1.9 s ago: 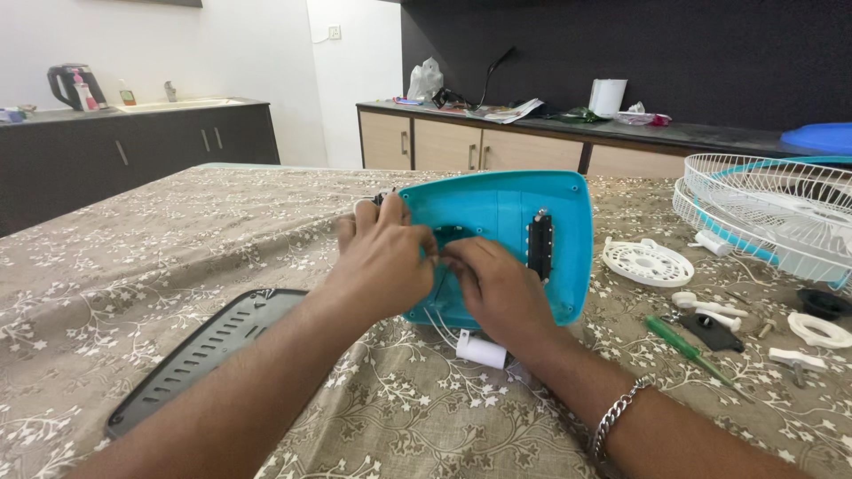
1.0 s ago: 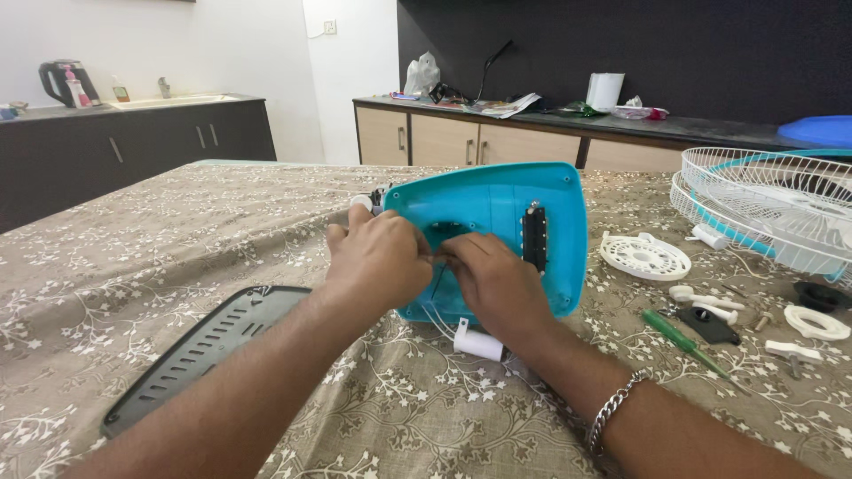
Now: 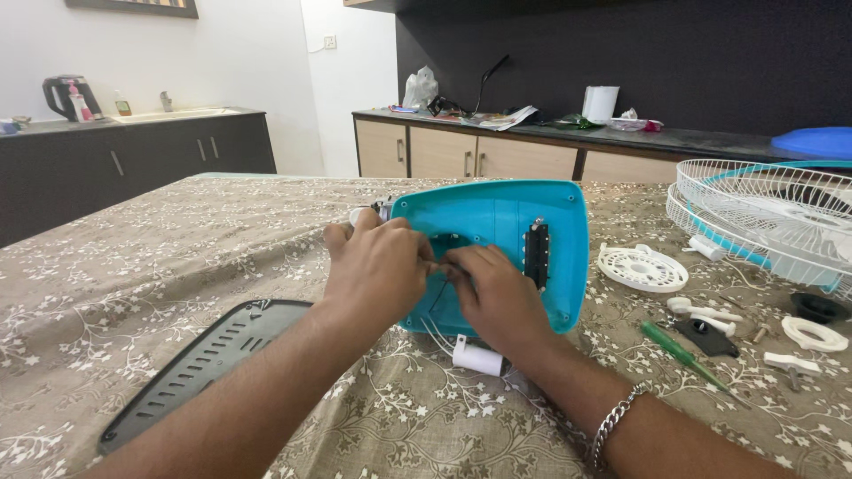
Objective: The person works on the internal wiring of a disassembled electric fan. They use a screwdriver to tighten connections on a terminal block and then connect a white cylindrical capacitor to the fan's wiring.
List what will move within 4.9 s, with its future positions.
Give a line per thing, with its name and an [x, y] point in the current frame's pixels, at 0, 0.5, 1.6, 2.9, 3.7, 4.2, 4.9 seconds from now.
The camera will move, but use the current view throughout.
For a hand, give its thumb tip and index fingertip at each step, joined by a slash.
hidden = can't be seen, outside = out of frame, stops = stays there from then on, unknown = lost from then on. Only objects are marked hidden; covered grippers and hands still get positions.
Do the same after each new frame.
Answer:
white cylindrical capacitor with leads: [478, 358] [478, 358] hidden [479, 331] [482, 333] [483, 332] [459, 334]
thin fan wires: [438, 266] [440, 264] [440, 263] [454, 259] [454, 264] [455, 260] [450, 251]
left hand: [427, 268]/[424, 268] [429, 262]/[426, 262] [439, 265]/[424, 261] [450, 266]/[439, 254] [453, 269]/[445, 252] [450, 267]/[451, 254] [445, 260]/[449, 259]
right hand: [452, 273]/[449, 260] [454, 271]/[452, 259] [435, 355]/[453, 333] [461, 270]/[461, 266] [467, 269]/[460, 267] [465, 271]/[462, 270] [456, 264]/[445, 256]

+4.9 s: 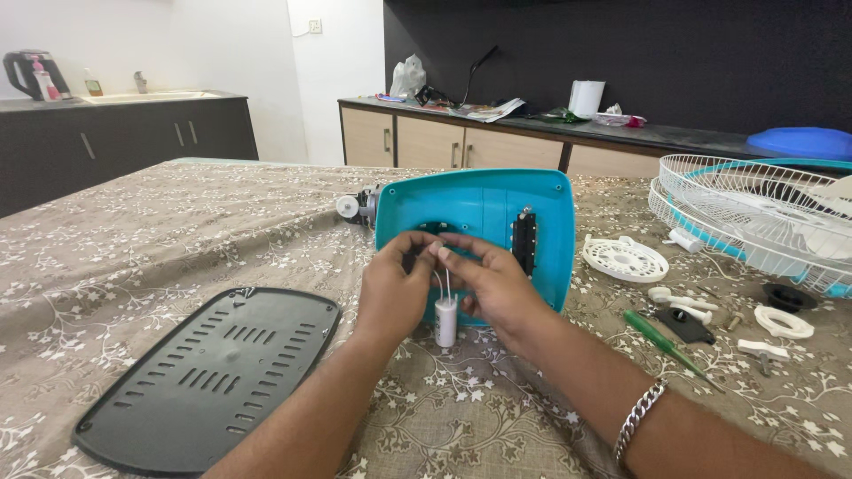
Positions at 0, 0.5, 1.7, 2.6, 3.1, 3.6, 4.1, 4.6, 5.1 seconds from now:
thin fan wires: [438, 239] [440, 239] [443, 232] [433, 239] [423, 250] [432, 242] [426, 247] [429, 242] [430, 240]
left hand: [433, 248]/[437, 247] [438, 246]/[444, 249] [435, 242]/[442, 241] [420, 250]/[418, 227] [417, 243]/[419, 261] [417, 256]/[421, 238] [420, 247]/[413, 247] [411, 246]/[412, 227] [419, 242]/[414, 238]
right hand: [444, 252]/[433, 245] [445, 244]/[427, 246] [451, 243]/[436, 236] [444, 244]/[432, 247] [427, 250]/[419, 244] [436, 249]/[427, 251] [435, 255]/[428, 248] [437, 247]/[432, 244] [434, 246]/[429, 245]

